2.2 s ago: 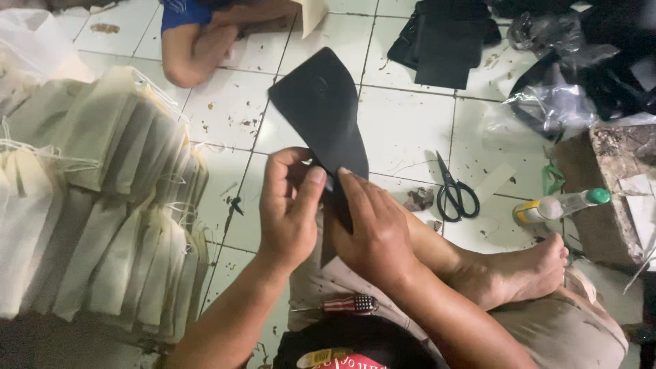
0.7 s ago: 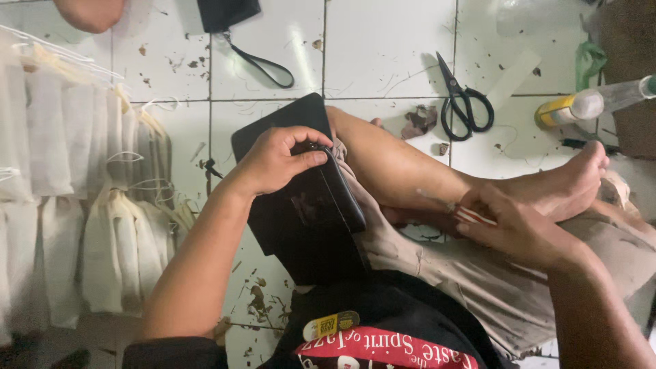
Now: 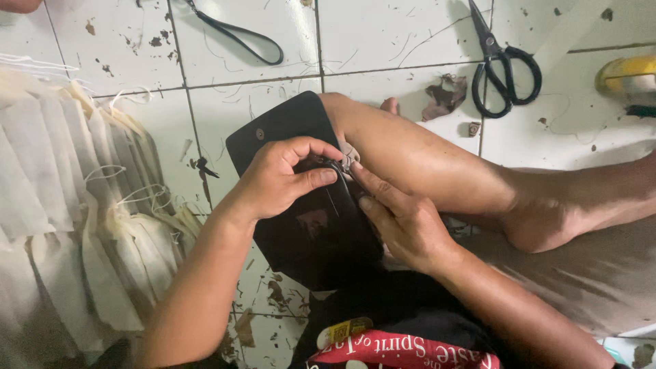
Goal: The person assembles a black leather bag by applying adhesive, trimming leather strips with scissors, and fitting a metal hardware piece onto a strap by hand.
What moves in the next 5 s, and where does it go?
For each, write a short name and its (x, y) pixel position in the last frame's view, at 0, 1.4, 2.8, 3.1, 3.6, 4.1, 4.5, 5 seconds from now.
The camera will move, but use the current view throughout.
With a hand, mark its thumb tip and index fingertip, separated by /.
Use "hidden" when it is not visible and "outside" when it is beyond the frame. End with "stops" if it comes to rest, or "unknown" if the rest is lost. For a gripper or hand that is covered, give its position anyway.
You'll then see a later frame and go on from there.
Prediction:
black leather bag: (305, 200) (311, 189) (312, 191) (307, 193) (301, 188) (306, 203) (321, 193) (327, 194)
flag-patterned screwdriver: (355, 182) (360, 176) (350, 179) (343, 175) (369, 180) (379, 183) (524, 47) (539, 30)
left hand: (339, 181)/(341, 161) (336, 174)/(335, 148) (339, 183)/(339, 133) (342, 185)/(342, 139) (341, 183)/(336, 137) (348, 200)/(340, 133) (319, 152)/(324, 132) (308, 125)/(309, 112)
right hand: (365, 204)/(355, 168) (362, 198)/(352, 166) (364, 217)/(355, 187) (359, 218)/(350, 189) (369, 205)/(362, 176) (352, 177)/(355, 172) (502, 82)/(509, 75) (519, 62)/(548, 38)

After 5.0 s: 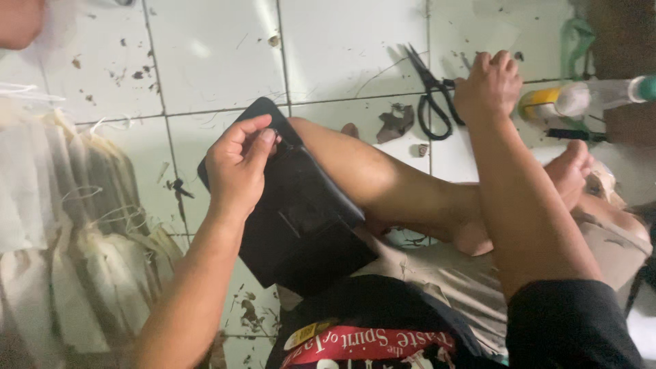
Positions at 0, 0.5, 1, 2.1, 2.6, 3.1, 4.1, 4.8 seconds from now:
flag-patterned screwdriver: (466, 64) (501, 87) stops
black scissors: (433, 94) (429, 93) (327, 227) (356, 179) (359, 177) (393, 169) (382, 189) (349, 109)
left hand: (270, 139)/(272, 128) (286, 176)/(286, 153) (278, 168)/(279, 163) (282, 165)/(280, 161) (282, 164)/(282, 162) (186, 212)/(178, 203) (216, 210)/(219, 207) (214, 185)/(216, 188)
right hand: (459, 89)/(480, 70) (438, 125)/(454, 123) (389, 230)/(361, 243) (387, 168)/(372, 224) (378, 167)/(369, 223) (363, 216)/(377, 192) (358, 223)/(372, 208) (347, 155)/(357, 133)

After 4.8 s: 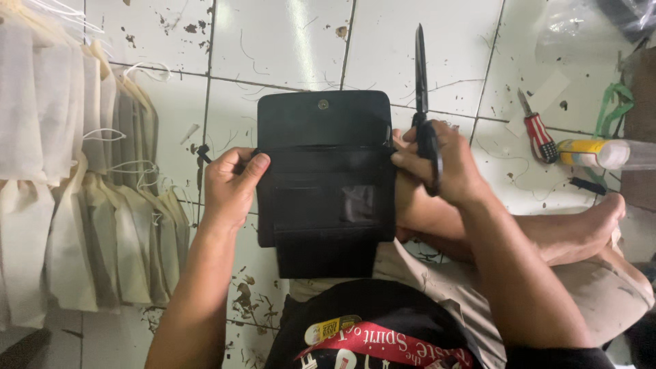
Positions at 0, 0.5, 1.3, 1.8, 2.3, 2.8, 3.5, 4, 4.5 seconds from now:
black leather bag: (326, 182) (326, 170) (356, 185) (346, 181) (346, 181) (346, 181) (321, 176) (325, 182) (328, 195)
black scissors: (423, 118) (485, 106) stops
brownish rag: (438, 139) (438, 139) (491, 126) (495, 187) (467, 174) (508, 174) outside outside outside
clear bottle with yellow label and green cap: (611, 154) (611, 154) (611, 154) (611, 154) (611, 154) (611, 154) (611, 154) (623, 160) outside
left hand: (265, 161)/(263, 165) (278, 127)/(274, 121) (368, 156)/(370, 148) (483, 201)/(481, 181) (456, 206)/(455, 172) (420, 246)/(422, 242) (302, 97)/(297, 106) (297, 132)/(288, 132) (294, 153)/(294, 149)
right hand: (399, 162)/(412, 143) (481, 125)/(498, 116) (491, 156)/(495, 136) (480, 191)/(495, 173) (449, 183)/(459, 177) (493, 182)/(496, 168) outside outside outside

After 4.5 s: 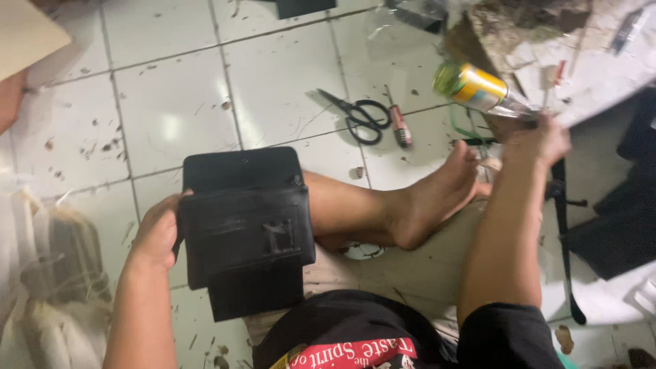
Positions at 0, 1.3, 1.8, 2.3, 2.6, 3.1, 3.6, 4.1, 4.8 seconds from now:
black leather bag: (248, 228) (231, 201) (235, 202) (237, 210) (236, 214) (240, 206) (233, 212) stops
brownish rag: (531, 121) hidden (375, 134) (271, 176) (270, 225) (268, 253) (258, 168) (314, 136) (367, 110)
clear bottle with yellow label and green cap: (487, 92) hidden (461, 113) stops
left hand: (190, 199)/(196, 198) (218, 256)/(205, 234) (222, 252)/(223, 256) (229, 261)/(232, 246) (227, 261)/(229, 245) (229, 259)/(231, 245) (240, 267)/(240, 256) (236, 275)/(231, 265) (212, 270)/(170, 248)

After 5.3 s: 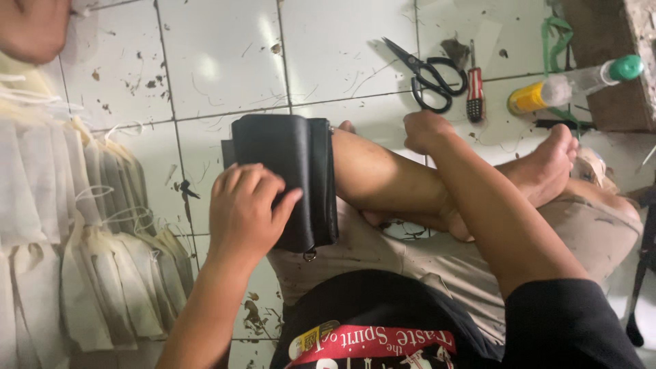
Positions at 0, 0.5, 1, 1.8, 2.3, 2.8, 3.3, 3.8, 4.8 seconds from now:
black leather bag: (284, 181) (280, 186) (283, 195) (279, 191) (279, 191) (278, 193) (279, 192) (279, 192) (287, 192)
small brownish rubber lump: (404, 138) (387, 130) (348, 147) (307, 144) (304, 138) (308, 149) (310, 143) (307, 139) (309, 131)
left hand: (300, 200)/(284, 183) (305, 183)/(289, 133) (305, 190)/(283, 143) (301, 186)/(286, 147) (303, 186)/(287, 146) (304, 188)/(288, 146) (304, 186)/(288, 145) (304, 186)/(289, 145) (309, 186)/(292, 147)
right hand: (406, 143)/(407, 137) (392, 147)/(392, 121) (354, 160)/(357, 142) (314, 146)/(312, 139) (317, 141)/(314, 137) (320, 148)/(320, 144) (321, 145)/(320, 138) (316, 142)/(314, 137) (316, 132)/(317, 126)

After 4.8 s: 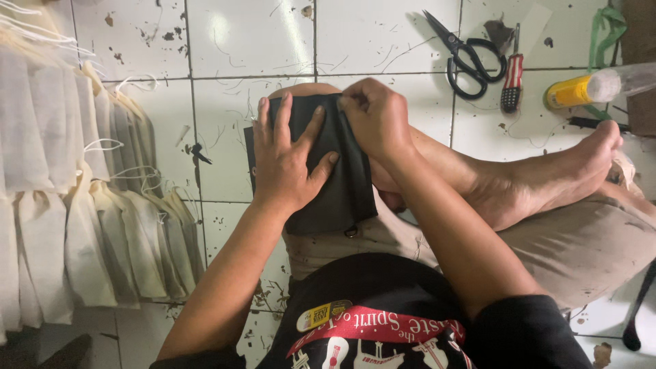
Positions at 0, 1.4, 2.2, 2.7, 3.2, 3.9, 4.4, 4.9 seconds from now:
small brownish rubber lump: (341, 103) (347, 110) (347, 128) (344, 127) (345, 115) (342, 100) (347, 126) (340, 118)
right hand: (348, 105)/(348, 99) (352, 114)/(353, 113) (352, 123)/(352, 119) (352, 119)/(352, 119) (350, 121)/(352, 118) (350, 108)/(348, 100) (351, 128)/(352, 122) (347, 122)/(346, 117)

